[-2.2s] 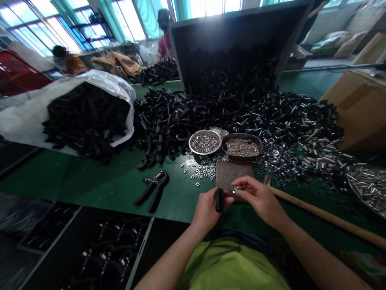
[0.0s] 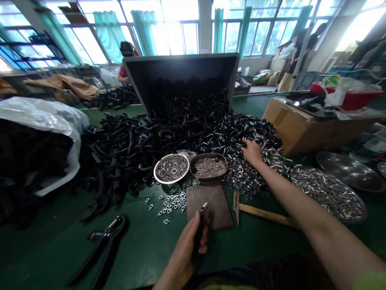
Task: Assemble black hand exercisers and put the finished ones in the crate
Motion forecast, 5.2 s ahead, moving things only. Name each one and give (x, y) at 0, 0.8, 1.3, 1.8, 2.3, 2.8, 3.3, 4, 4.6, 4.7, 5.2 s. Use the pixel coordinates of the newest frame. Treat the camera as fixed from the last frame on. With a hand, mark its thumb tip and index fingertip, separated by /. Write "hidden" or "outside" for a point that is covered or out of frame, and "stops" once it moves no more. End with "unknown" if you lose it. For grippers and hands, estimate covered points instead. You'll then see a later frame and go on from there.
black exerciser handle with slotted head: (198, 234) (195, 229) (189, 230) (194, 222) (198, 216) (199, 215) (198, 216) (200, 218) (185, 222) (187, 226) (191, 223)
steel coil spring: (205, 206) (187, 204) (181, 207) (194, 204) (204, 202) (204, 202) (204, 202) (204, 202) (186, 194) (186, 198) (197, 198)
adjusting screw with black knob: (244, 143) (197, 214) (198, 216) (199, 212) (202, 223) (202, 223) (203, 221) (203, 223) (178, 207) (178, 209) (190, 215)
left hand: (198, 211)/(209, 222) (191, 209)/(194, 214) (186, 213)/(190, 216) unknown
right hand: (241, 148)/(241, 144) (201, 215)/(196, 215) (199, 217)/(194, 210) (199, 208)/(198, 210) (188, 167)/(188, 169) (181, 159)/(180, 159) (199, 200)/(199, 204) (210, 164)/(210, 165) (202, 186)/(201, 185) (200, 199)/(199, 198) (203, 206)/(203, 207)

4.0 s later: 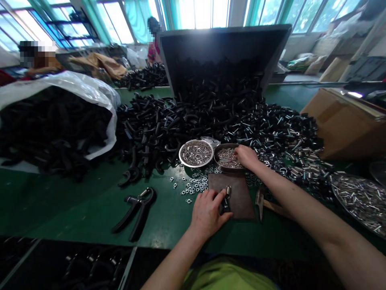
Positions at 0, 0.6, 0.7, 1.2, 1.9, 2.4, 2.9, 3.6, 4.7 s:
black exerciser handle with slotted head: (224, 205) (211, 205) (213, 209) (218, 207) (224, 203) (224, 205) (222, 199) hidden hidden
wooden-handled hammer: (283, 212) (283, 212) (283, 212) (283, 212) (313, 230) (296, 227) (306, 226) (321, 236) (321, 236)
steel coil spring: (229, 191) (214, 180) (214, 183) (226, 185) (233, 194) (232, 196) (230, 191) hidden hidden
adjusting screw with black knob: (227, 209) (205, 190) (206, 192) (216, 200) (229, 210) (230, 212) hidden hidden hidden
left hand: (230, 215)/(227, 191) (203, 184)/(212, 188) (203, 186)/(214, 191) (221, 196)/(224, 191) (232, 219)/(224, 197) (232, 219)/(225, 196) (233, 209)/(220, 193) (153, 156)/(151, 153) (141, 145)/(138, 140)
right hand: (236, 154)/(235, 155) (231, 175)/(229, 174) (229, 187)/(227, 186) (231, 195)/(230, 195) (281, 216)/(284, 211) (261, 203)/(251, 193) (273, 208)/(270, 196) unknown

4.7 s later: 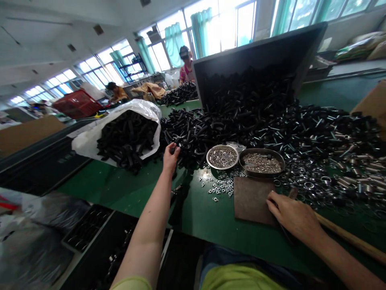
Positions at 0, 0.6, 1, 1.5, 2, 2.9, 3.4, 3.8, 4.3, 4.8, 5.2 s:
black exerciser handle with slotted head: hidden (270, 232) (270, 242) (269, 239) (264, 232) (261, 225) stops
black hook-shaped exerciser handle: (174, 151) (239, 213) (245, 214) (243, 217) (246, 216) (245, 203) stops
wooden-handled hammer: (341, 233) (341, 233) (341, 233) (341, 233) (341, 233) (341, 233) (341, 233) (341, 233) (341, 233) (341, 233) (365, 247)
steel coil spring: hidden (260, 196) (256, 203) (254, 203) (255, 206) (256, 197) stops
adjusting screw with black knob: hidden hidden (283, 225) (278, 222) (275, 218) (272, 212) stops
left hand: (178, 148)/(176, 145) (261, 217)/(244, 196) (271, 224)/(245, 198) (268, 227)/(247, 202) (260, 231)/(250, 190) (238, 180)/(235, 171) (212, 161)/(213, 160) (222, 148)/(224, 149) (224, 149)/(227, 149) (246, 195)/(244, 199) (253, 206)/(252, 208)
right hand: (270, 201)/(272, 204) (268, 201)/(263, 205) (265, 209)/(261, 215) (261, 210)/(258, 216) (253, 210)/(248, 216) (253, 177)/(253, 180) (228, 153)/(229, 150) (234, 149)/(233, 150) (259, 171)/(258, 173) (254, 189)/(254, 191) (298, 210)/(300, 203)

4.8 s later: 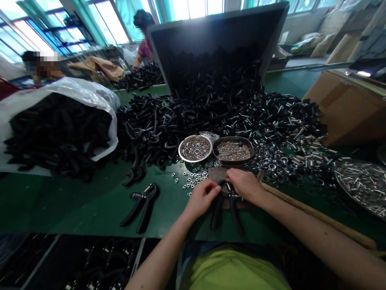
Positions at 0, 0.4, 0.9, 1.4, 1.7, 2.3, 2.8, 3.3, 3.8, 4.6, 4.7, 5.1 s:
black exerciser handle with slotted head: (235, 213) (235, 213) (235, 213) (235, 213) (213, 196) (220, 206) stops
black hook-shaped exerciser handle: (218, 203) (218, 203) (218, 203) (218, 203) (231, 206) (239, 203) stops
wooden-handled hammer: (311, 212) (309, 212) (278, 203) (294, 217) (313, 213) (272, 186) hidden hidden hidden (317, 210) (318, 212) (293, 204)
adjusting screw with black knob: (242, 199) (242, 199) (242, 199) (242, 199) (216, 181) (218, 186) (218, 186) (218, 186) hidden hidden hidden hidden
left hand: (219, 187)/(218, 191) (226, 196)/(226, 198) (223, 203)/(227, 196) (219, 205)/(225, 194) (230, 204)/(229, 196) (225, 163)/(226, 159) (229, 148)/(229, 147) (226, 159)/(224, 159) (221, 182)/(218, 182) (234, 193)/(233, 191) (234, 193)/(232, 190) (234, 194)/(230, 188)
right hand: (227, 179)/(227, 180) (264, 191)/(265, 185) (254, 189)/(244, 178) (267, 208)/(257, 193) (265, 176)/(260, 172) (231, 146)/(230, 148) (242, 169)/(241, 170) (237, 177)/(235, 179) (236, 178)/(234, 180) (285, 198)/(288, 195) (285, 197)/(285, 192) (267, 187)/(257, 178)

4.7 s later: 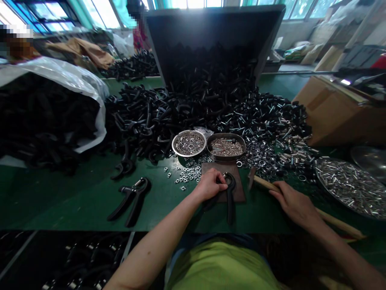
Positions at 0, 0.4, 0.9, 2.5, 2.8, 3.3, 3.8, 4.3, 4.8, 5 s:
black exerciser handle with slotted head: (211, 202) (211, 202) (215, 190) hidden hidden (115, 205) stops
black hook-shaped exerciser handle: (230, 197) (230, 197) (230, 196) hidden (136, 202) stops
wooden-handled hammer: (300, 203) (280, 195) (289, 199) stops
black exerciser handle with slotted head: hidden hidden hidden hidden (170, 137) (151, 165) (163, 186) (176, 181) (199, 200) (201, 202)
steel coil spring: hidden hidden hidden hidden hidden hidden hidden (279, 144) (231, 194) (228, 193)
left hand: (226, 186)/(224, 184) (225, 187)/(222, 181) (220, 196)/(215, 191) (170, 144)/(174, 132) (168, 144)/(171, 137) (153, 175)/(155, 170) (173, 183)/(175, 180) (180, 182)/(184, 175) (220, 196)/(217, 189) (221, 197)/(218, 191)
right hand: (272, 190)/(272, 186) (257, 180)/(248, 172) (273, 189)/(260, 177) (272, 198)/(264, 193) (274, 181)/(268, 176) (283, 155)/(283, 156) unknown

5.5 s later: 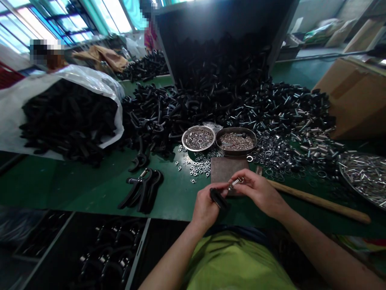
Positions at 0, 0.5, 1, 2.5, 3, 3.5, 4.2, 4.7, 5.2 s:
black exerciser handle with slotted head: (217, 200) (228, 204) (223, 203) (239, 192) (220, 192) (225, 194) (218, 188) (223, 179) (226, 181)
steel coil spring: (235, 183) (235, 186) (233, 186) (246, 179) (216, 170) (221, 171) (214, 168) (227, 169) (231, 171)
adjusting screw with black knob: hidden hidden hidden hidden (302, 165) (236, 184) (232, 183) (228, 185) (229, 188)
shiny metal ring: (250, 159) (250, 159) (250, 159) (246, 177) (224, 179) (230, 183) (229, 183) hidden hidden
left hand: (229, 192)/(230, 188) (246, 198)/(240, 192) (239, 198)/(234, 201) (246, 187)/(243, 193) (218, 172)/(223, 180) (222, 176)/(225, 182) (219, 175)/(222, 176) (233, 187)/(224, 174) (231, 192)/(225, 176)
right hand: (234, 185)/(232, 180) (236, 189)/(229, 185) (252, 161)/(250, 162) (258, 175)/(251, 177) (301, 166)/(304, 165) (240, 186)/(229, 182) (229, 184)/(226, 177) (226, 163)/(227, 165) (203, 129)/(200, 131)

